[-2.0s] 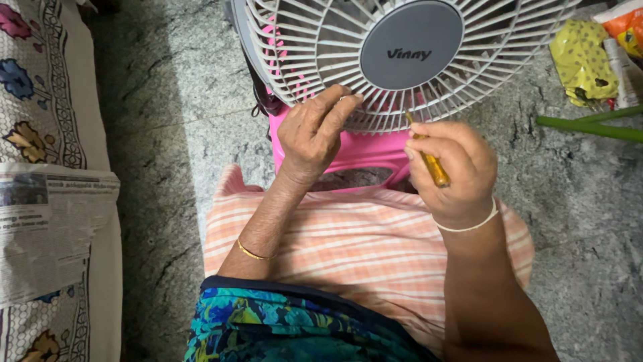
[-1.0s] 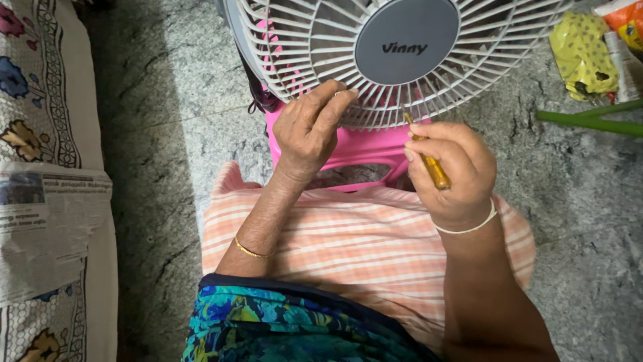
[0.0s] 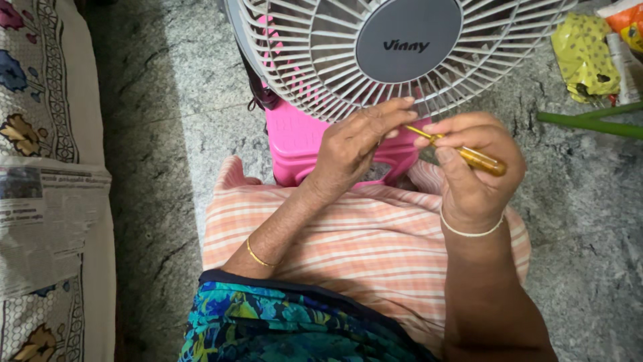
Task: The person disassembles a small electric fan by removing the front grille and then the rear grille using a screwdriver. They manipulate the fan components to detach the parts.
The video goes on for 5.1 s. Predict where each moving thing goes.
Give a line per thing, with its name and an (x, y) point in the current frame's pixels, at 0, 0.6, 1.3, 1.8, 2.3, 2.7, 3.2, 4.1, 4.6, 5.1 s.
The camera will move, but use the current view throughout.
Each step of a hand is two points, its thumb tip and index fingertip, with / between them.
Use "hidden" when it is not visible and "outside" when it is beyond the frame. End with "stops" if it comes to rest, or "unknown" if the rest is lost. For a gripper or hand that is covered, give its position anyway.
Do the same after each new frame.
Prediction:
yellow-handled screwdriver: (458, 152) (483, 146) (464, 154) (462, 141) (455, 145) (476, 126) (483, 135) (486, 136) (487, 130) (479, 131)
left hand: (392, 127)/(408, 109) (374, 129)/(392, 106) (382, 140)/(404, 116) (382, 140)/(403, 116) (384, 137)/(404, 114) stops
right hand: (440, 147)/(445, 145) (465, 135)/(474, 139) (439, 144)/(449, 145) (442, 133)/(449, 131) (441, 132)/(447, 130) (460, 116)/(467, 121) (461, 123)/(466, 128) (463, 124)/(470, 125) (468, 113)/(471, 119) (461, 115)/(465, 120)

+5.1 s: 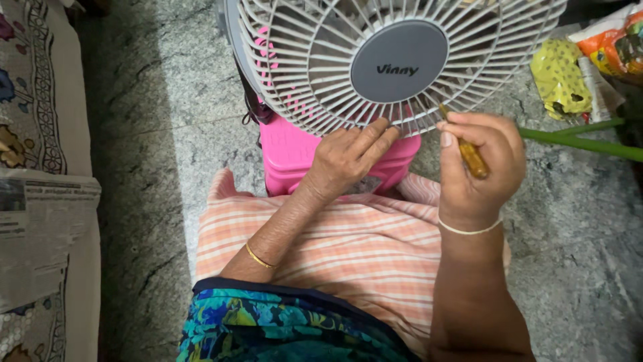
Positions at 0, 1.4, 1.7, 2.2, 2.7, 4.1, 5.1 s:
yellow-handled screwdriver: (463, 144) (446, 143) (451, 140) (500, 150) (441, 149) (415, 162) (424, 156)
grey and white electric fan: (399, 61) (399, 61) (399, 61) (399, 61) (405, 63) (408, 69) (411, 70)
left hand: (376, 147)/(395, 126) (361, 145)/(390, 112) (375, 141)/(397, 123) (381, 148)/(393, 134) (373, 160)/(389, 138) (350, 146)/(361, 126) (351, 146)/(363, 127)
right hand: (446, 129)/(451, 133) (444, 136)/(437, 141) (450, 131)/(442, 138) (486, 139)/(485, 140) (419, 143)/(430, 142) (390, 154)/(400, 151) (406, 147)/(414, 145)

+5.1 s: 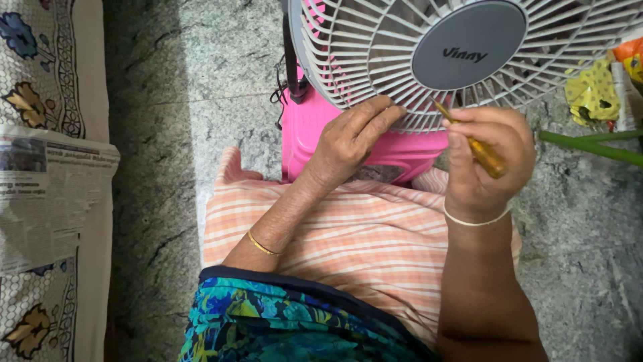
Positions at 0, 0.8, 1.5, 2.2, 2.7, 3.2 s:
yellow-handled screwdriver: (469, 143) (474, 143) (470, 137) (470, 132) (427, 154) (429, 138)
grey and white electric fan: (468, 45) (467, 46) (452, 33) (465, 37) (466, 40) (466, 42)
left hand: (381, 127)/(399, 107) (380, 126)/(398, 107) (397, 138)/(420, 115) (368, 120)/(383, 105) (361, 116)/(384, 87) (364, 119)/(382, 87)
right hand: (450, 131)/(458, 130) (452, 125)/(459, 131) (454, 136)/(454, 134) (458, 128)/(467, 123) (409, 146)/(421, 141) (411, 134)/(423, 129)

